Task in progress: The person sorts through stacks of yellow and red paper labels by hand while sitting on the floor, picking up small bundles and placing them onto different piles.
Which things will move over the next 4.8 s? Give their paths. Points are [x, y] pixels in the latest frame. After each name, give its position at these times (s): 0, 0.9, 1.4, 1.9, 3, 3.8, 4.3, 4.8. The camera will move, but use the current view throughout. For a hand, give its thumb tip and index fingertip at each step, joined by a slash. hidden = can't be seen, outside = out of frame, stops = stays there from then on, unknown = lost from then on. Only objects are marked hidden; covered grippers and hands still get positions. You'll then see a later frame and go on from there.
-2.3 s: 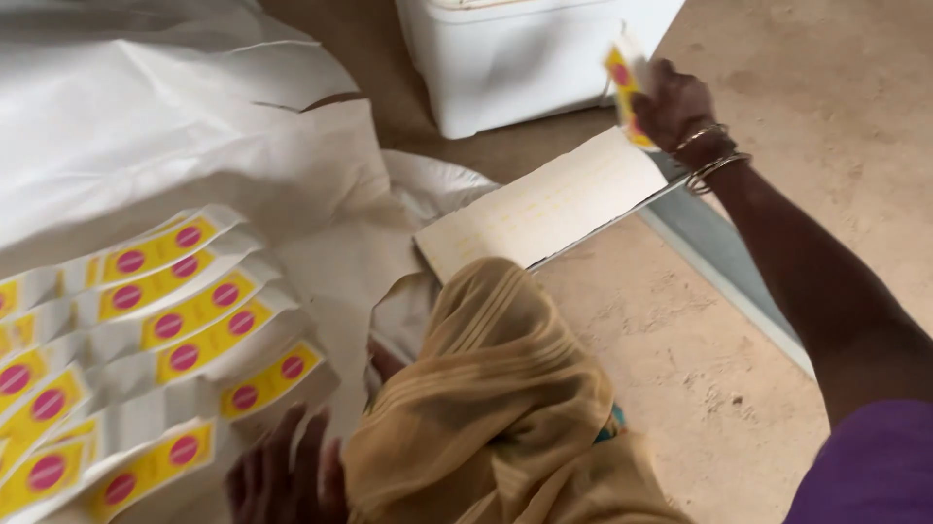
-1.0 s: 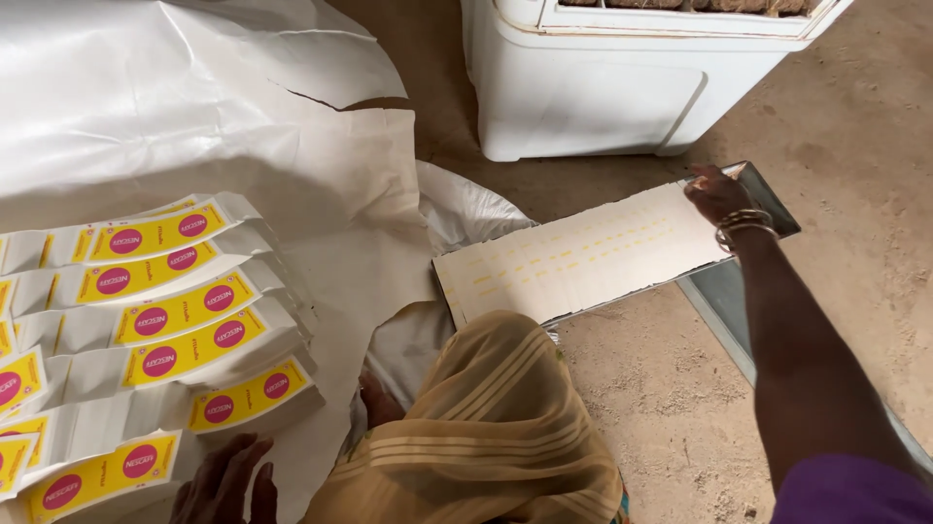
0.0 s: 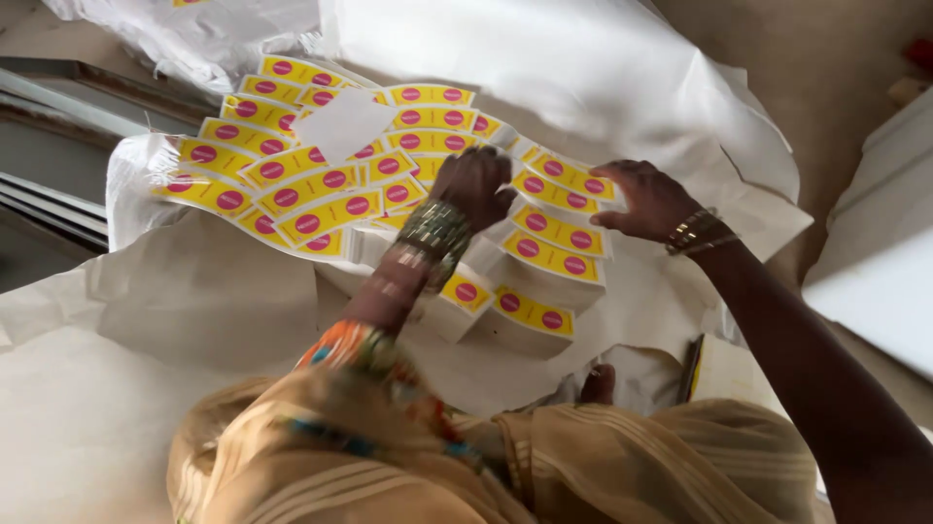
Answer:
small bundle of yellow and red labels: [570, 175] [570, 175] [551, 185] [562, 170] [556, 172] [553, 179] [731, 240] [563, 291]
left hand: [509, 192]/[502, 179] [538, 165]/[529, 142] [533, 160]/[527, 144] [523, 144]/[525, 136] [506, 154]/[504, 131] [496, 161]/[504, 140] [520, 147]/[523, 119] [569, 310]/[574, 302]
right hand: [592, 219]/[594, 171] [592, 228]/[541, 166] [569, 204]/[548, 157] [559, 173]/[560, 166] [550, 184]/[545, 163] [558, 194]/[561, 188] [739, 251]/[749, 235] [601, 325]/[608, 279]

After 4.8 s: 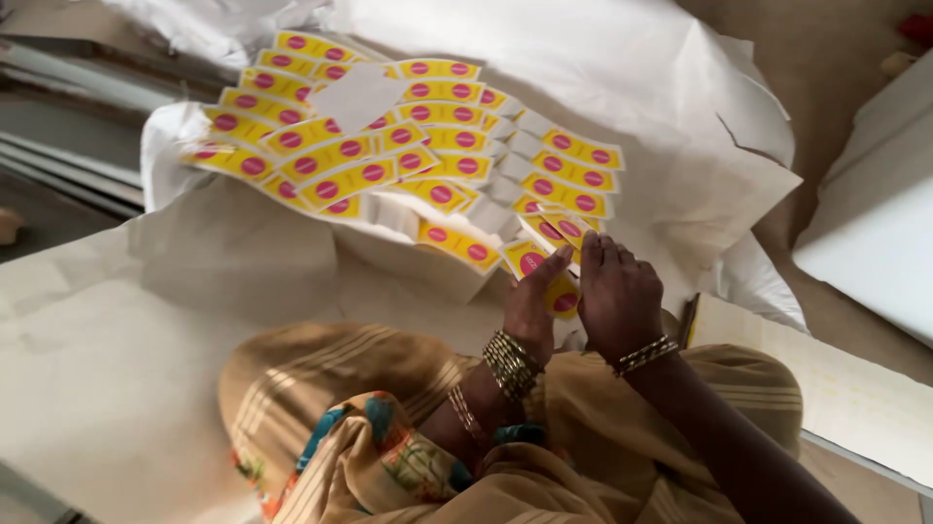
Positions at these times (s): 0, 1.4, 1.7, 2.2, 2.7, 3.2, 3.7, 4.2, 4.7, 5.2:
small bundle of yellow and red labels: [554, 255] [598, 328] [597, 315] [585, 318] [600, 306] [599, 298] [609, 307] [572, 211] [499, 156] [499, 130]
left hand: [559, 256]/[564, 252] [572, 314]/[570, 314] [554, 292]/[559, 288] [542, 274]/[561, 283] [585, 317]/[579, 313] [530, 271]/[545, 271] [605, 316]/[601, 297] [545, 215]/[555, 169] [468, 167]/[469, 121] [482, 152]/[467, 119]
right hand: [589, 275]/[594, 233] [612, 316]/[614, 299] [630, 306]/[617, 294] [598, 303]/[596, 287] [599, 333]/[618, 314] [670, 321]/[665, 313] [625, 296]/[624, 280] [567, 226]/[581, 198] [509, 171]/[507, 128] [498, 130]/[506, 83]

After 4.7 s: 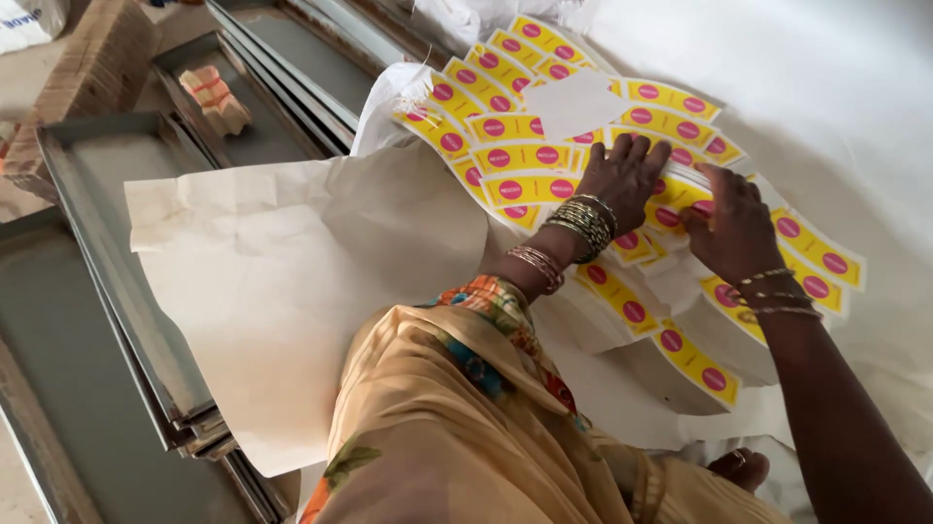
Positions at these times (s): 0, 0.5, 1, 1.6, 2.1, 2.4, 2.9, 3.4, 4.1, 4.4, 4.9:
small bundle of yellow and red labels: [679, 194] [692, 165] [670, 173] [680, 168] [679, 171] [691, 178] [672, 191] [761, 203] outside outside hidden
left hand: [637, 195]/[659, 146] [660, 182]/[656, 142] [631, 167]/[645, 136] [655, 164]/[652, 123] [629, 187]/[630, 158] [647, 179]/[636, 153] [647, 197]/[645, 170] [750, 195]/[761, 162] [603, 395]/[618, 397] [629, 402]/[626, 387] [626, 405]/[627, 390]
right hand: [686, 213]/[702, 166] [693, 168]/[727, 119] [684, 200]/[693, 148] [692, 187]/[715, 161] [693, 182]/[711, 140] [720, 190]/[726, 157] [694, 212]/[711, 174] [778, 234]/[806, 211] outside outside outside

